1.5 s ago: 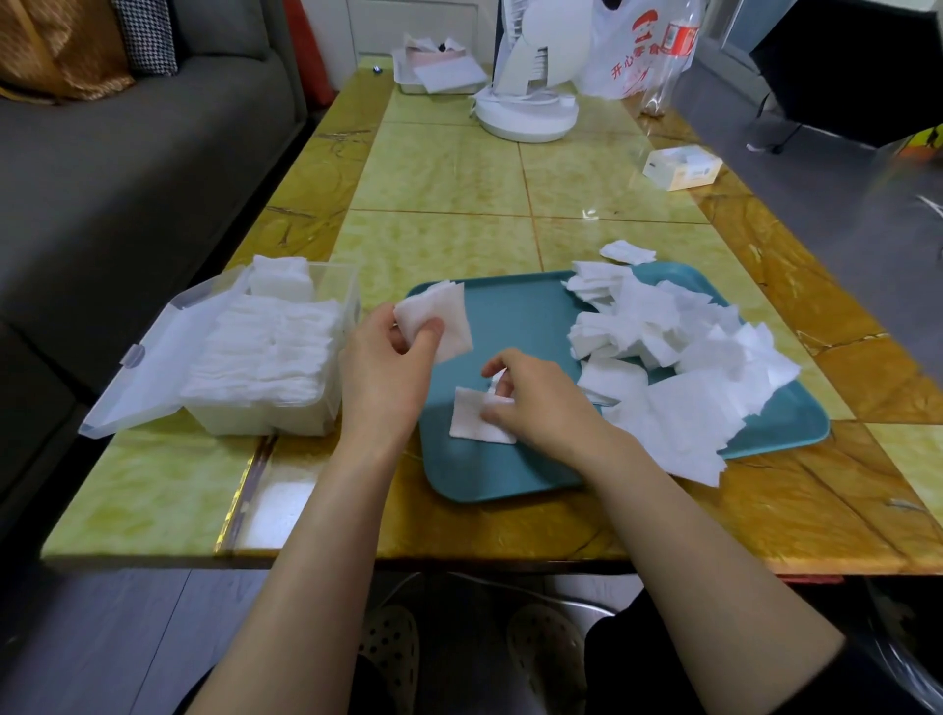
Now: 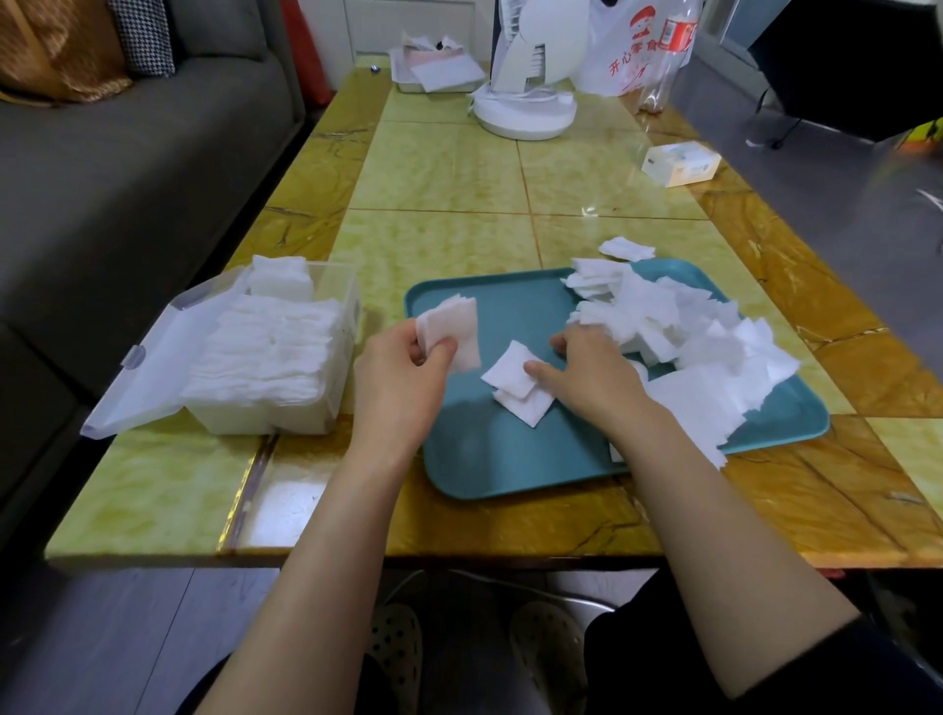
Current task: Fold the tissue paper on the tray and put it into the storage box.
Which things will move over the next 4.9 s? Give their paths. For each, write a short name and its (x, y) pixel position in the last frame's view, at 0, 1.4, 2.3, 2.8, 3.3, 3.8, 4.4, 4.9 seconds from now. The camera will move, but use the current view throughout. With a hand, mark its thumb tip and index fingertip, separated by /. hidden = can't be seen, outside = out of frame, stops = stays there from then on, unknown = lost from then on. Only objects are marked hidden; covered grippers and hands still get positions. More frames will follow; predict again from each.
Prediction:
stack of white tissue squares: (451, 330) (483, 355) (449, 335) (467, 331) (482, 342) (478, 351) (441, 337) (343, 238)
white tissue square: (526, 402) (526, 402) (518, 371) (491, 352) hidden hidden hidden hidden
left hand: (440, 334)/(447, 342) (472, 337)/(484, 366) (434, 329)/(431, 360) (472, 325)/(490, 344) (474, 308)/(500, 342) (477, 363)/(489, 364) (430, 344)/(429, 357) (265, 348)/(267, 326)
right hand: (528, 362)/(553, 340) (491, 336)/(494, 327) (527, 369)/(534, 353) (486, 334)/(488, 315) (491, 330)/(500, 315) (480, 332)/(470, 303) (436, 345)/(436, 341) (357, 247)/(360, 240)

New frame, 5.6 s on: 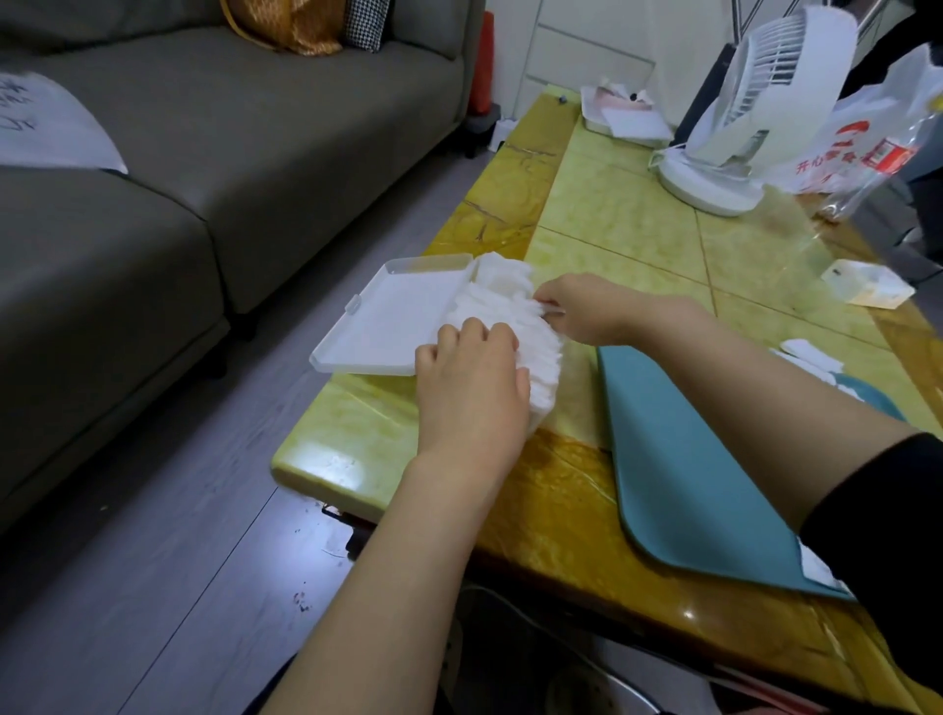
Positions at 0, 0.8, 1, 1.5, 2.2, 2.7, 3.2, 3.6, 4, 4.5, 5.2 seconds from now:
bunch of loose white tissues: hidden hidden hidden (806, 439) (766, 457) stops
stack of white tissue squares: hidden hidden hidden hidden (733, 429) (716, 433) (717, 417) (731, 427) (727, 413) (720, 404) (692, 410)
left hand: (519, 346)/(509, 325) (610, 375)/(611, 351) (716, 462)/(713, 433) (711, 517)/(700, 458) (718, 430)/(704, 440) (683, 410)/(679, 420) (689, 406)/(692, 414) (728, 413)/(725, 412) (723, 398)/(728, 390) (717, 390)/(729, 399) (712, 397)/(671, 408)
right hand: (546, 310)/(562, 318) (682, 373)/(662, 361) (742, 436)/(723, 416) (800, 448)/(815, 422) (740, 428)/(731, 434) (755, 416)/(760, 450) (721, 424)/(732, 398) (734, 424)/(731, 409) (738, 419)/(738, 419) (739, 417)/(758, 402) (724, 426)/(715, 400)

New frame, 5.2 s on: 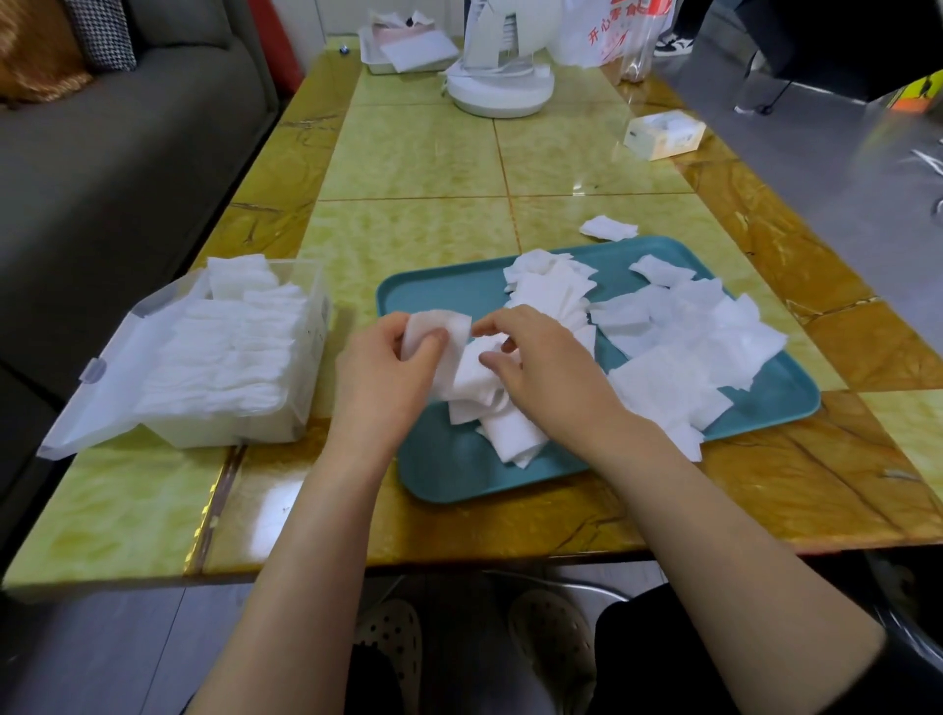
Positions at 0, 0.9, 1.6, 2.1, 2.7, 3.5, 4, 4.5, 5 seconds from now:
stack of white tissue squares: (436, 345) (418, 340) (437, 339) (424, 333) (422, 306) (434, 314) (458, 318) (468, 333) (448, 345)
white tissue square: (479, 369) (483, 338) (472, 335) (467, 322) (470, 299) (490, 334) (499, 325) (504, 328) (486, 327)
left hand: (441, 326)/(425, 349) (406, 313)/(411, 331) (436, 296)/(455, 338) (461, 334)/(459, 320) (449, 331)/(414, 314) (451, 355)/(466, 346) (476, 355)/(495, 347) (475, 348)/(499, 348) (455, 340)/(480, 353)
right hand: (480, 346)/(471, 322) (497, 314)/(498, 312) (479, 316)/(488, 296) (492, 307)/(482, 308) (504, 298)/(503, 289) (511, 290)/(504, 294) (529, 286)/(533, 277) (520, 300)/(536, 282) (490, 307)/(504, 285)

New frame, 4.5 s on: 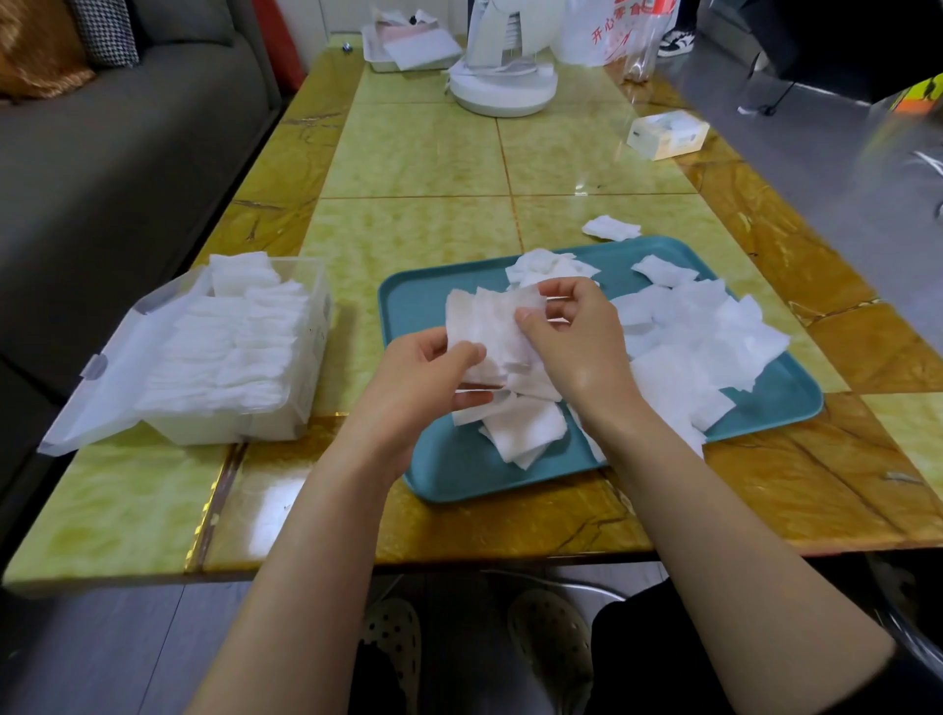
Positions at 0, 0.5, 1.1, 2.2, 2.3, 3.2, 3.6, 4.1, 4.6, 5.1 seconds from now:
stack of white tissue squares: (470, 332) (450, 344) (464, 346) (471, 332) (461, 329) (434, 332) (437, 333) (427, 324) (460, 333) (436, 327)
white tissue square: hidden hidden hidden hidden hidden (485, 283) (465, 311) (462, 318) hidden hidden
left hand: (477, 347)/(501, 347) (457, 339)/(482, 352) (456, 322)/(490, 340) (478, 320)/(496, 336) (454, 323)/(464, 345) (429, 319)/(431, 340) (450, 313)/(468, 327) (444, 310)/(462, 328) (477, 312)/(483, 345) (434, 321)/(441, 339)
right hand: (523, 299)/(539, 281) (492, 307)/(507, 284) (494, 309)/(520, 280) (477, 311)/(488, 302) (489, 308)/(492, 300) (502, 279)/(505, 292) (480, 306)/(497, 278) (474, 317)/(470, 316) (464, 323)/(481, 322) (471, 391)/(469, 364)

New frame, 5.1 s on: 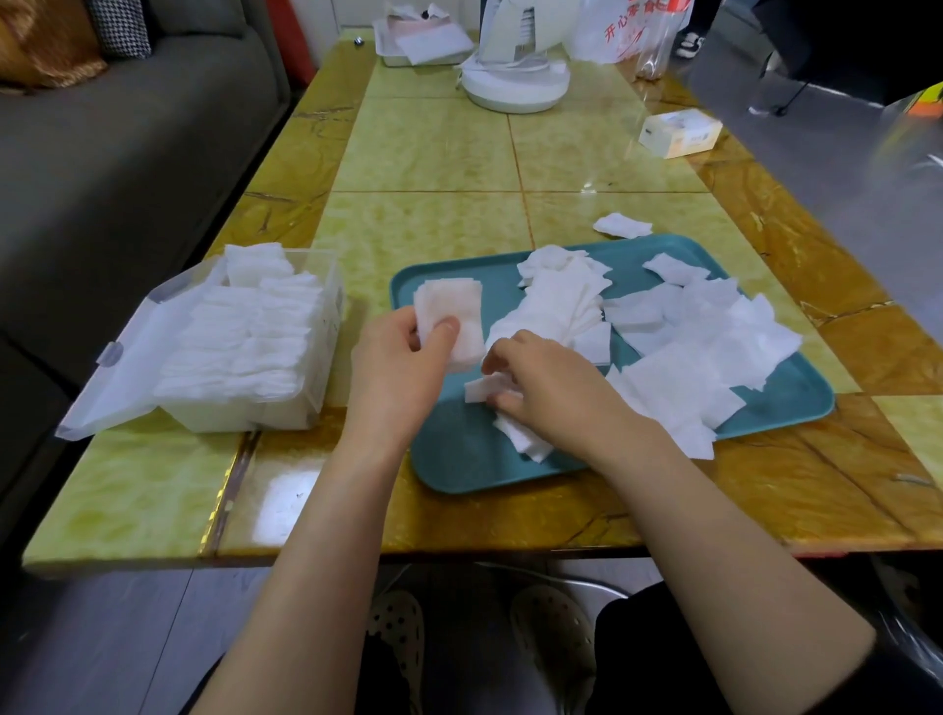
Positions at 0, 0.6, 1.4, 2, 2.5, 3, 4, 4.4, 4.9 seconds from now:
stack of white tissue squares: (449, 320) (435, 319) (452, 326) (473, 325) (455, 321) (454, 324) (470, 325) (483, 321) (446, 351)
white tissue square: (489, 388) (503, 331) (472, 293) (481, 319) hidden hidden hidden hidden hidden
white tissue square: (523, 432) (523, 432) (523, 432) (523, 432) (527, 417) (525, 375) (502, 315) (499, 312) hidden
left hand: (448, 314)/(454, 332) (429, 310)/(442, 326) (476, 313)/(487, 330) (478, 283)/(503, 318) (445, 297)/(453, 337) (445, 301)/(452, 335) (478, 301)/(500, 330) (499, 306)/(510, 321) (442, 351)/(446, 343)
right hand: (483, 384)/(481, 358) (523, 300)/(516, 298) (487, 298)/(475, 308) (494, 314)/(498, 321) (496, 427)/(490, 386) (514, 375)/(512, 380) (498, 297)/(501, 299) (494, 297)/(506, 304) (457, 345)/(428, 312)

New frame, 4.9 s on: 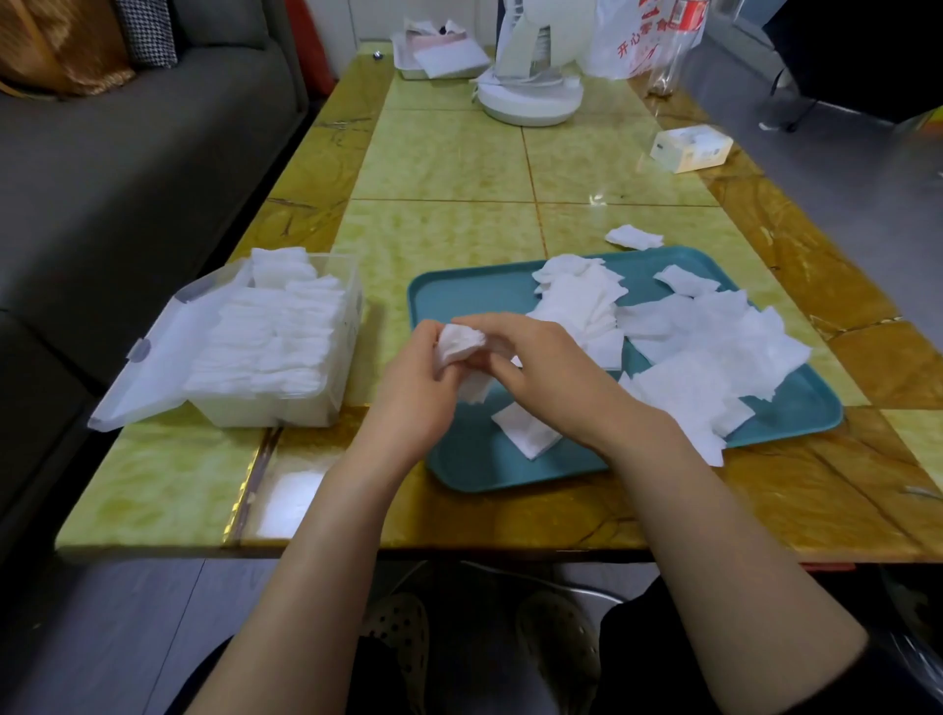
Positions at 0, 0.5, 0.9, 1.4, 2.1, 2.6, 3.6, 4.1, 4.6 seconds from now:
stack of white tissue squares: (464, 354) (418, 304) (313, 226) (309, 273) (300, 283) hidden hidden hidden hidden
white tissue square: (528, 427) (528, 427) (528, 427) (528, 427) (528, 427) (528, 427) (500, 387) (508, 347) (500, 337)
left hand: (460, 354)/(464, 347) (339, 328)/(341, 309) (289, 354)/(293, 346) (280, 347)/(287, 329) (278, 346)/(284, 327) (370, 348)/(379, 328) (487, 342)/(488, 338) (487, 345)/(486, 342) (472, 341)/(470, 355)
right hand: (475, 349)/(447, 316) (419, 315)/(424, 306) (327, 232)/(327, 222) (338, 274)/(329, 279) (322, 284)/(310, 305) (490, 344)/(488, 336) (500, 373)/(526, 386) (527, 327)/(541, 343) (526, 316)/(532, 323)

